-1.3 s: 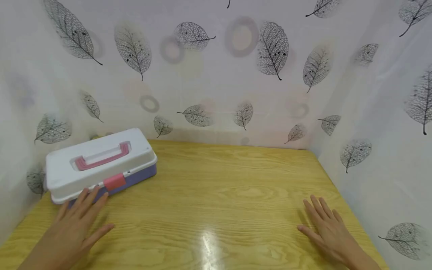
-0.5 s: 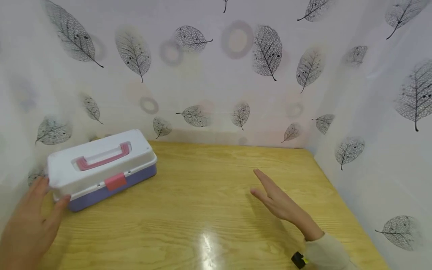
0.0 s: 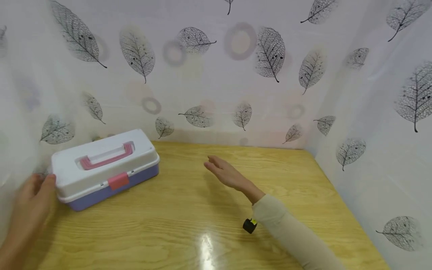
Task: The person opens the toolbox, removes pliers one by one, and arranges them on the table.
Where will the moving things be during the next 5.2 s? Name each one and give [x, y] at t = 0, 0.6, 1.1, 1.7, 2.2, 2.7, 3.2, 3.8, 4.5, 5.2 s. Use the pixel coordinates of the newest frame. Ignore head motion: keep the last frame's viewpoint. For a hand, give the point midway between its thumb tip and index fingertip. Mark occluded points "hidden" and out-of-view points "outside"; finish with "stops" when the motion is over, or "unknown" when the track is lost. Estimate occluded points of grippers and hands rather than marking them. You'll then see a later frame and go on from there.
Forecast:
white and purple toolbox: [106, 169] [106, 169] [107, 170] [121, 170] [142, 172] [164, 173] [187, 174] [206, 176] [215, 178] [215, 178]
left hand: [45, 175] [50, 170] [52, 170] [69, 170] [95, 168] [121, 166] [147, 163] [169, 163] unknown
right hand: [206, 159] [161, 151] [150, 147] [160, 152] [181, 155] [202, 160] [224, 165] [243, 171] [254, 175] [250, 179]

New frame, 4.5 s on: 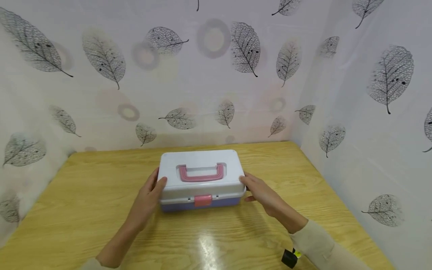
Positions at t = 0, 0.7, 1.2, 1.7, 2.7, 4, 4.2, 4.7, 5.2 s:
right hand: [240, 174] [236, 178] [228, 191] [217, 204] [207, 201] [207, 200] [206, 199] [205, 203] [207, 216]

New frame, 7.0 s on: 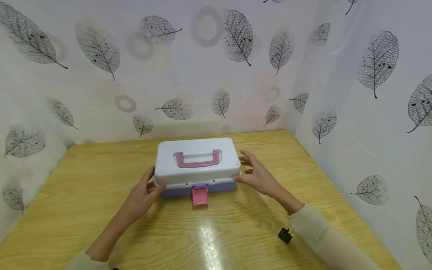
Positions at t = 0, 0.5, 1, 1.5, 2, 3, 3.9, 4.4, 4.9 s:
left hand: [160, 174] [161, 179] [160, 177] [158, 176] [157, 178] [156, 189] stops
right hand: [237, 164] [231, 161] [232, 150] [230, 149] [232, 155] [231, 120] [227, 137] [226, 142] [226, 142]

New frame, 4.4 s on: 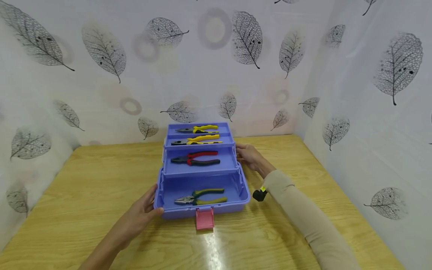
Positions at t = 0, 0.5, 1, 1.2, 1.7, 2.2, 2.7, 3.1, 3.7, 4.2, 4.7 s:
right hand: [232, 146] [233, 146] [237, 128] [231, 121] [214, 123] [212, 131] [208, 127] [204, 128] [203, 128] [194, 136] [196, 136]

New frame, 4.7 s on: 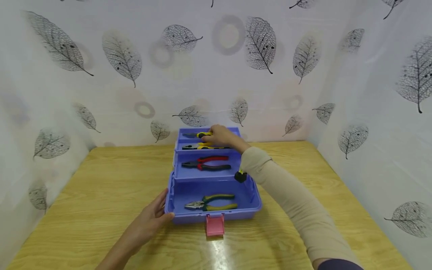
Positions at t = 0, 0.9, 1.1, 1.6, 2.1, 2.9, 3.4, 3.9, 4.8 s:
yellow and black needle-nose pliers: [203, 135] [265, 102] [284, 106] [286, 136] [275, 159] [265, 170] [262, 172] [263, 173] [263, 176]
right hand: [207, 140] [264, 111] [279, 115] [283, 143] [273, 167] [265, 177] [262, 178] [261, 179] [248, 138]

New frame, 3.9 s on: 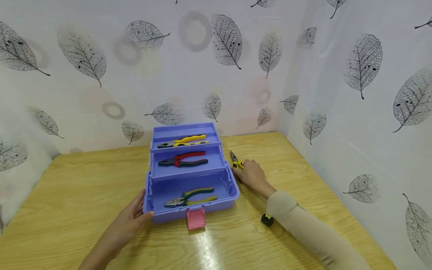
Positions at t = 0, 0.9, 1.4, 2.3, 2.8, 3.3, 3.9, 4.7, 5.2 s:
right hand: [237, 171] [221, 132] [203, 139] [194, 141] [193, 142] [192, 139] [190, 142] [184, 148] [178, 150]

